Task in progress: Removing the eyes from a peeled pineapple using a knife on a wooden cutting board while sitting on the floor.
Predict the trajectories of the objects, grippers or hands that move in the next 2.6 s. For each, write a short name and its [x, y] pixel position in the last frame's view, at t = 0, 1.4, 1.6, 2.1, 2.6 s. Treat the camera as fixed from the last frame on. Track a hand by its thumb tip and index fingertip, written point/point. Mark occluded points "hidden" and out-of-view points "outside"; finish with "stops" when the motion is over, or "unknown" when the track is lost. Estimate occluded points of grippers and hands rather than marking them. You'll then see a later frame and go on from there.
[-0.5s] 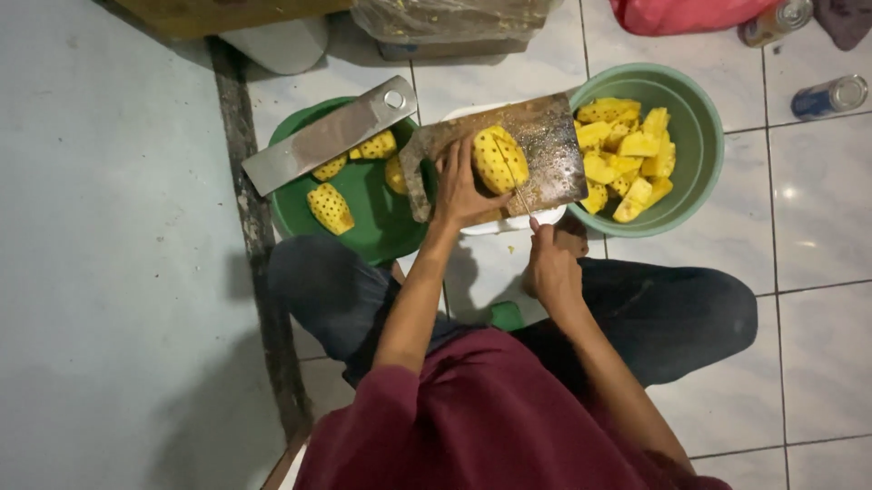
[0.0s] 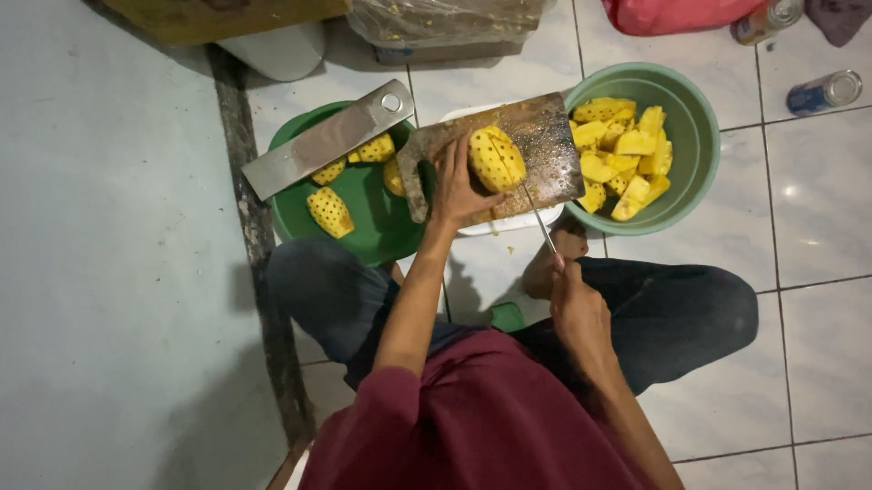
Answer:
small knife with pink handle: [544, 229] [548, 227] [526, 202] [532, 206] [534, 204]
right hand: [554, 270]/[558, 270] [558, 272]/[563, 270] [545, 253]/[550, 245] [549, 247]/[553, 241] [548, 246]/[552, 237]

